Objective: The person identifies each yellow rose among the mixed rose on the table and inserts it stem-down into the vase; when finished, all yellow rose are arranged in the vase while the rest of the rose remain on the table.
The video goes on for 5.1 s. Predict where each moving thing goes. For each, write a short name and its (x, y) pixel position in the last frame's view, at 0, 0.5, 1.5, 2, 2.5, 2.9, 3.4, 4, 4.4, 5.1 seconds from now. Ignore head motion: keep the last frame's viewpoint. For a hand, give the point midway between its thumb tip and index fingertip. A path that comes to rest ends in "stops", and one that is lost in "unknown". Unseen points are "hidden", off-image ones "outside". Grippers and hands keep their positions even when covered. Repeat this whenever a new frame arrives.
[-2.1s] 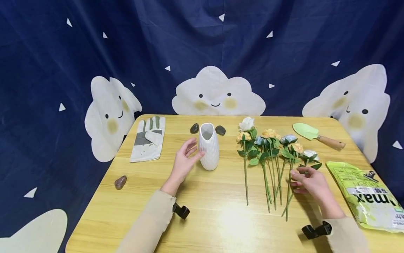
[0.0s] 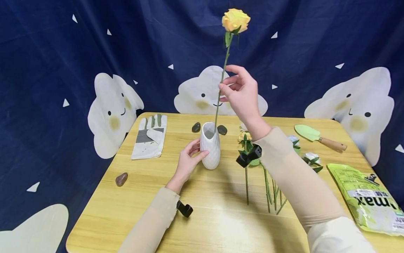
yellow rose: (235, 21) (201, 68) (210, 129) stops
yellow rose: (271, 135) (271, 135) (271, 135) (271, 135) (271, 135) (271, 135) (276, 107) (262, 37) (255, 27) (207, 77)
right hand: (221, 78) (205, 108) (231, 146) (261, 160) (274, 163) (274, 164) (274, 142) (247, 91) (232, 83) (213, 115)

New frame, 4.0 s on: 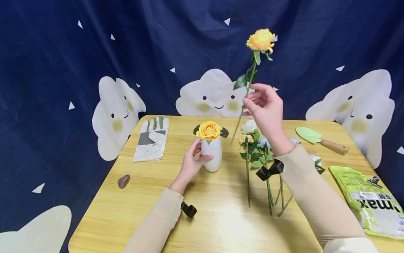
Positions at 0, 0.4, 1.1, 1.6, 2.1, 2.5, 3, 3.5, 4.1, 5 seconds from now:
yellow rose: (261, 41) (255, 31) (208, 79) (199, 121) stops
yellow rose: (246, 139) (246, 139) (246, 139) (246, 139) (246, 139) (246, 139) (246, 139) (246, 139) (251, 121) (262, 66)
right hand: (247, 93) (233, 85) (214, 117) (222, 134) (249, 146) (260, 157) (250, 171) (247, 174) (250, 161) (246, 121)

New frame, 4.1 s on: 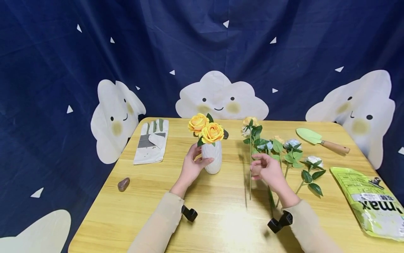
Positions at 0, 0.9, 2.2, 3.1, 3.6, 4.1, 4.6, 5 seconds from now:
yellow rose: (251, 123) (261, 68) (238, 55) (227, 75) (213, 112) stops
right hand: (251, 163) (246, 122) (223, 111) (220, 127) (226, 141) (246, 155) (278, 163) (281, 170)

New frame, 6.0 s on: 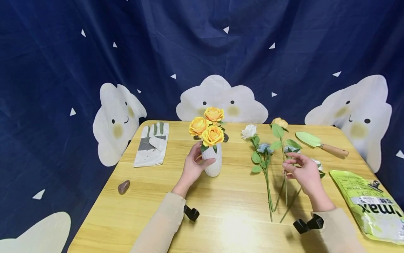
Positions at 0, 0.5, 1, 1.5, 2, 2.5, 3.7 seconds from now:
yellow rose: (280, 124) (291, 92) (281, 53) (265, 60) (253, 78) (253, 81) (248, 91)
right hand: (284, 158) (276, 139) (252, 109) (235, 110) (227, 121) (224, 123) (232, 122)

